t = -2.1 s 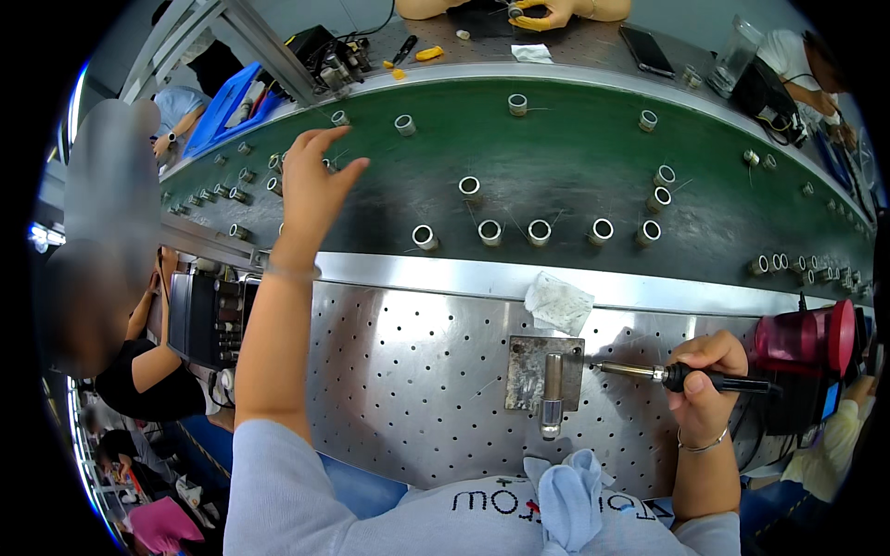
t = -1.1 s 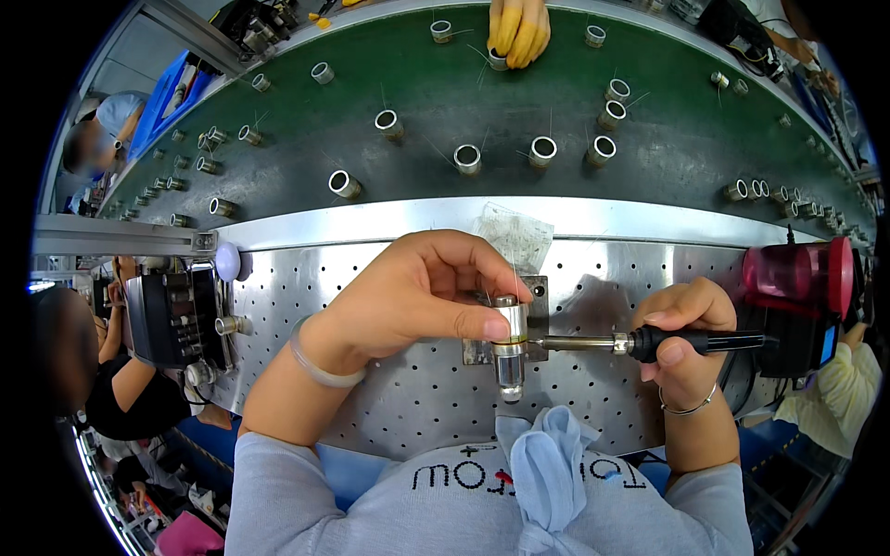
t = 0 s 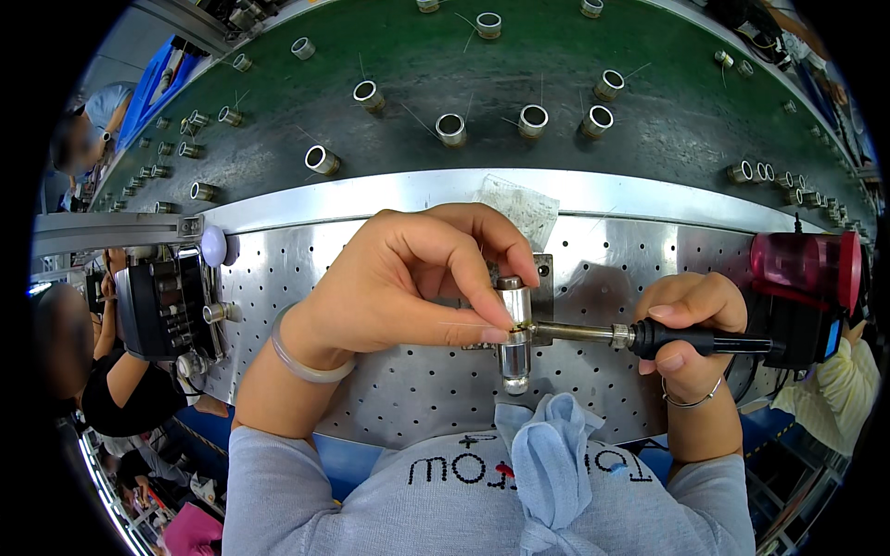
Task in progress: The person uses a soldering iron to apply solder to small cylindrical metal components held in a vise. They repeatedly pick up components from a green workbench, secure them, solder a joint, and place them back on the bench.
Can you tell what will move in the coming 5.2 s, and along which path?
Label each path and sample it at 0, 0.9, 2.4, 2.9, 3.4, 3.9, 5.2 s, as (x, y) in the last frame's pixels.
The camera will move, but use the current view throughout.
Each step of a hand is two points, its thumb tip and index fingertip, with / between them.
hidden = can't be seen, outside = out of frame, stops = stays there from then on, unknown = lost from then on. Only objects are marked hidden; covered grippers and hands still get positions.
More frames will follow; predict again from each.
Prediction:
left hand: (502, 348)/(501, 320) (504, 326)/(535, 267) (508, 329)/(526, 272) stops
right hand: (643, 365)/(664, 317) (645, 363)/(667, 317) (656, 363)/(674, 310) (663, 357)/(677, 309) (647, 361)/(670, 318) (641, 370)/(664, 327) (656, 365)/(677, 316)

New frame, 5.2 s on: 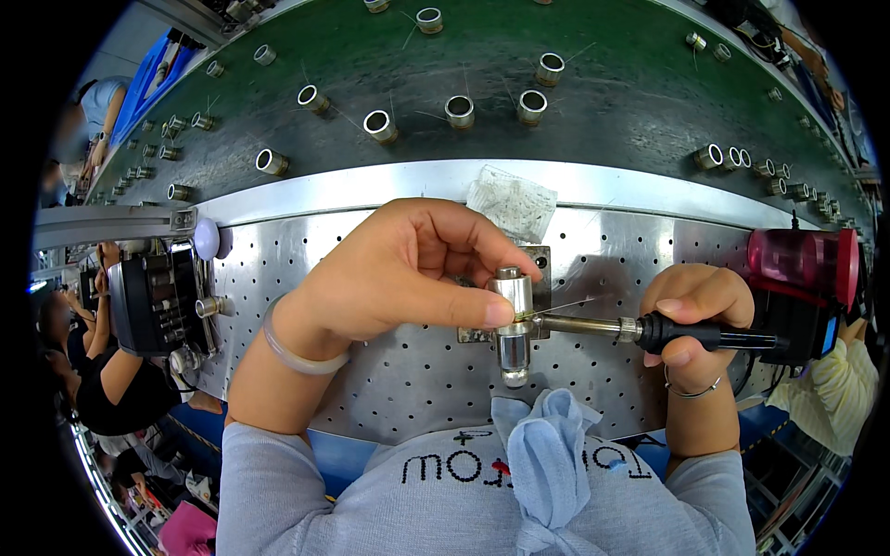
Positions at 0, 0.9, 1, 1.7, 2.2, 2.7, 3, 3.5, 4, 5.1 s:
black-handled soldering iron: (656, 332) (656, 333) (653, 333) (683, 310) (676, 295) (681, 293) (682, 309) (658, 329) stops
metal cylinder with wire leads: (513, 297) (512, 298) (512, 298) (441, 175) (217, 110) stops
metal cylinder with wire leads: (313, 99) (313, 99) (313, 99) (313, 99) (313, 99) (461, 184) (524, 301) (524, 297) (522, 293) (519, 291)
left hand: (501, 322)/(526, 268) (503, 320)/(524, 268) (505, 319)/(524, 270) (437, 202)/(452, 147) (247, 88)/(227, 72) (441, 196)/(462, 156) (501, 303)/(545, 241) (512, 321)/(520, 278) (508, 334)/(505, 308) (509, 309)/(536, 255)
right hand: (652, 359)/(673, 310) (651, 358)/(672, 313) (647, 360)/(669, 310) (704, 317)/(702, 289) (689, 297)/(692, 272) (703, 295)/(695, 272) (690, 315)/(696, 286) (656, 353)/(673, 307) (653, 359)/(671, 310) (645, 353)/(669, 312)

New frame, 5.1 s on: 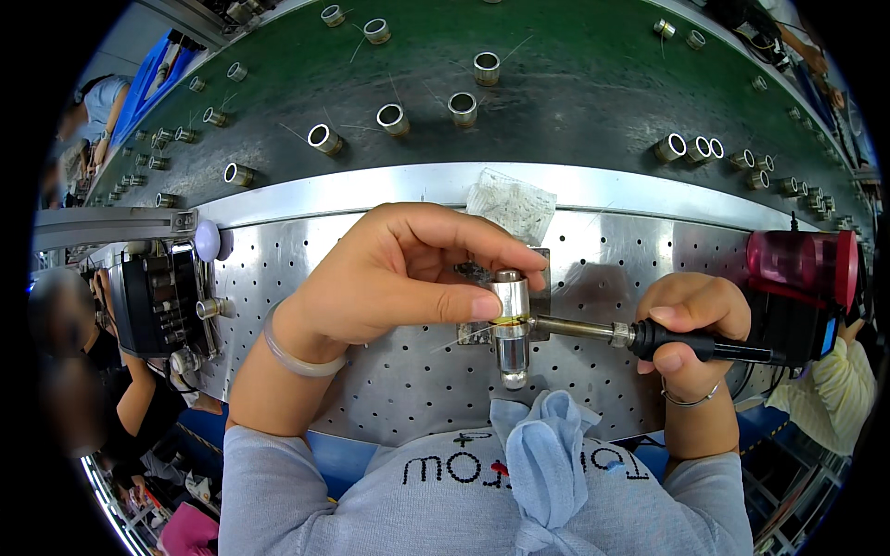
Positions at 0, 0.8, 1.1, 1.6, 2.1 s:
black-handled soldering iron: (651, 338) (668, 329) (662, 329) (660, 329) (652, 331)
right hand: (642, 360)/(667, 319) (671, 346)/(688, 305) (662, 350)/(682, 306) (658, 354)/(678, 306) (645, 356)/(667, 308)

